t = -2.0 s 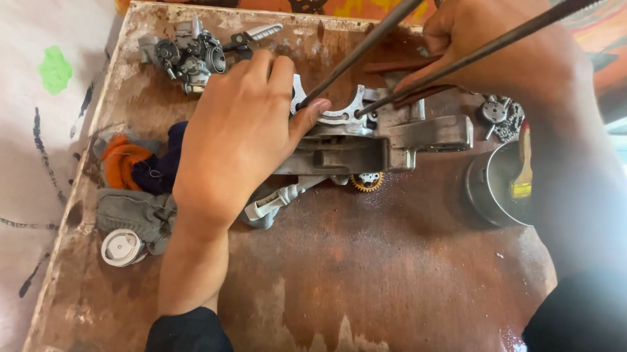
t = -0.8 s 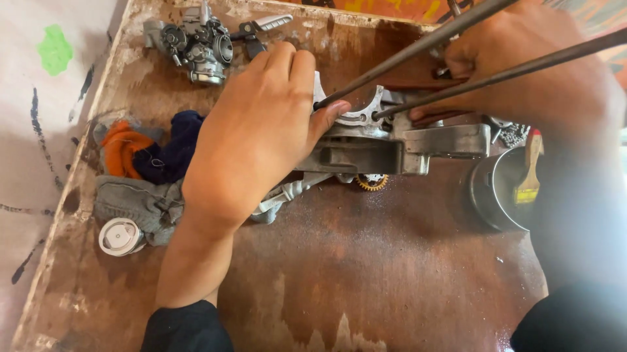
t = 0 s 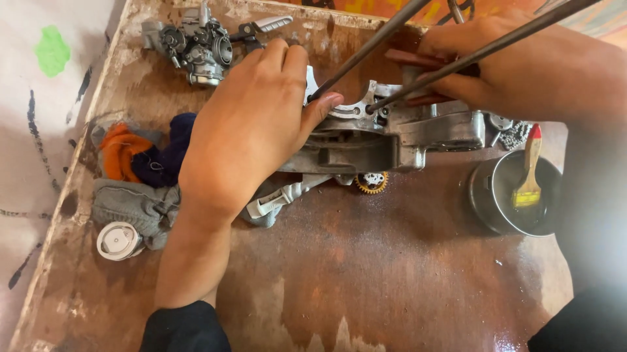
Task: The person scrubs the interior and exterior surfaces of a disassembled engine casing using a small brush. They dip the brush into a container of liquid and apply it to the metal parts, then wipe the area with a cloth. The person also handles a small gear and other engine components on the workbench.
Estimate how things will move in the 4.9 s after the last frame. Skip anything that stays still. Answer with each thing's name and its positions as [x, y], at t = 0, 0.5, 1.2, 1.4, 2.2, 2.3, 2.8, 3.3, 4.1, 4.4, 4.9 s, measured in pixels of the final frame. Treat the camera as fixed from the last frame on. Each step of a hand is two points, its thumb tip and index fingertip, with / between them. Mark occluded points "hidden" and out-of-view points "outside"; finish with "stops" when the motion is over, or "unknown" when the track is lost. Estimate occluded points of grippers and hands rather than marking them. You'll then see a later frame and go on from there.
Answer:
folded brown sandpaper: [426, 76] [409, 87] [405, 85] [389, 79] [396, 82] [395, 82] [388, 81] [404, 66] [392, 89] [395, 82] [390, 88]
left hand: [339, 97]/[290, 78] [343, 99]/[298, 71] [340, 97]/[293, 75] [341, 97]/[292, 74] [337, 96]/[292, 61] [337, 96]/[295, 47] [344, 103]/[295, 78] [342, 99]/[296, 76] stops
right hand: [437, 88]/[439, 67] [423, 89]/[424, 74] [410, 92]/[435, 68] [403, 87]/[430, 62] [417, 85]/[437, 62] [410, 87]/[435, 64] [396, 82]/[412, 59] [407, 80]/[407, 56] [398, 105]/[386, 80] [403, 106]/[388, 75] [405, 104]/[382, 83]

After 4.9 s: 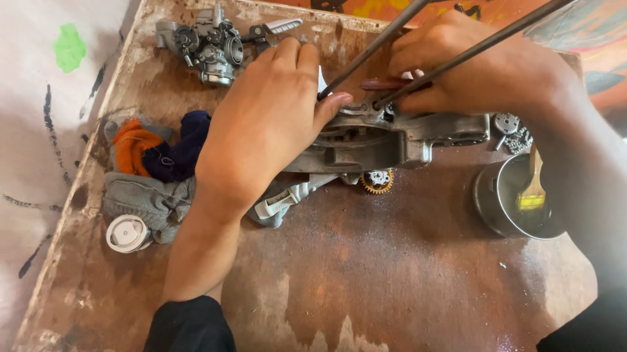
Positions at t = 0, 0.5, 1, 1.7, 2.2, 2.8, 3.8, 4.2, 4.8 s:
folded brown sandpaper: [394, 86] [400, 82] [398, 85] [396, 78] [395, 85] [399, 88] [399, 81] [390, 85] [410, 86]
left hand: [348, 97]/[302, 69] [347, 98]/[302, 72] [346, 96]/[302, 70] [349, 98]/[306, 56] [346, 98]/[303, 52] [344, 98]/[301, 63] [347, 99]/[301, 56] [346, 99]/[300, 57] [348, 100]/[303, 68]
right hand: [408, 102]/[386, 81] [413, 101]/[383, 78] [408, 105]/[382, 81] [404, 104]/[388, 78] [408, 108]/[406, 86] [411, 109]/[412, 87] [412, 96]/[396, 79] [406, 106]/[395, 85] [431, 100]/[414, 84]

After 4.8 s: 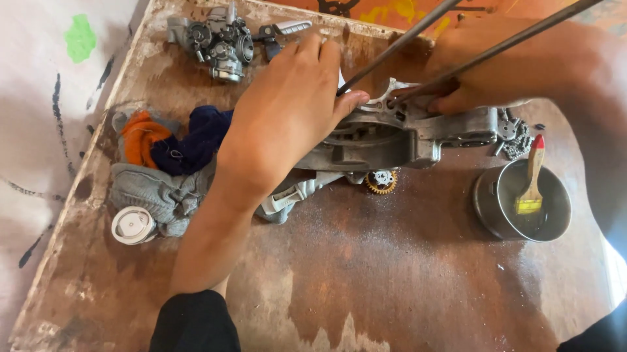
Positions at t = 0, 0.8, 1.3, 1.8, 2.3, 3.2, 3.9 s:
folded brown sandpaper: [421, 91] [424, 98] [420, 96] [412, 88] [406, 88] [413, 87] [408, 88]
left hand: [364, 101]/[321, 69] [371, 105]/[328, 74] [367, 113]/[323, 78] [363, 101]/[319, 63] stops
right hand: [442, 105]/[425, 90] [450, 107]/[426, 90] [440, 110]/[431, 94] [426, 104]/[418, 88] [408, 109]/[398, 90] [421, 105]/[413, 89] [420, 108]/[422, 91]

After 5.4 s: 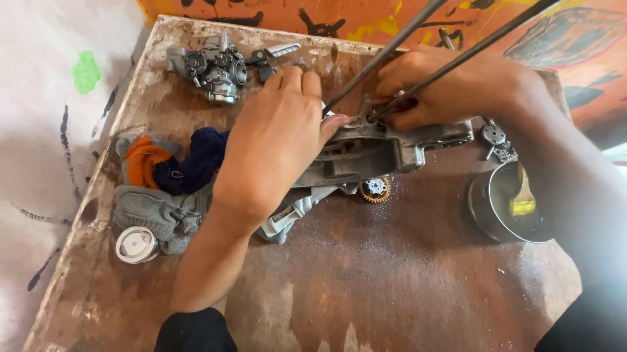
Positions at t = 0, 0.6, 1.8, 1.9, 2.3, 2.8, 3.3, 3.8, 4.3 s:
folded brown sandpaper: [392, 103] [392, 97] [403, 95] [400, 95] [400, 90] [396, 93] [396, 89] [398, 98] [399, 101]
left hand: [346, 120]/[302, 99] [349, 123]/[307, 102] [351, 132]/[312, 109] [350, 130]/[313, 105] [349, 129]/[307, 105] [341, 124]/[301, 94] [340, 125]/[302, 91] [348, 127]/[308, 99] [349, 129]/[310, 100]
right hand: [396, 119]/[378, 103] [398, 117]/[390, 99] [391, 108]/[391, 93] [390, 109]/[391, 96] [387, 104]/[387, 91] [388, 115]/[377, 96] [385, 111]/[378, 93] [389, 114]/[387, 98] [387, 115]/[388, 99]

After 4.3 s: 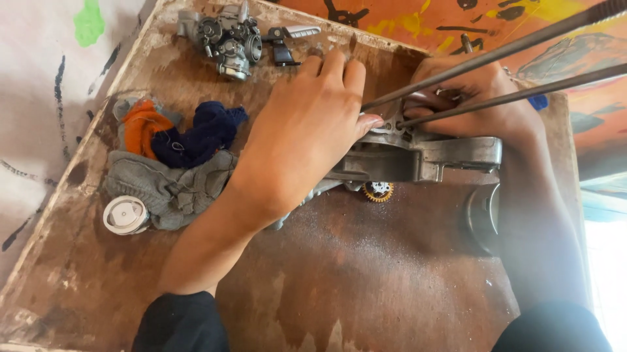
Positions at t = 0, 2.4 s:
folded brown sandpaper: [429, 101] [568, 234]
right hand: [414, 113]/[418, 96] [576, 237]/[589, 224]

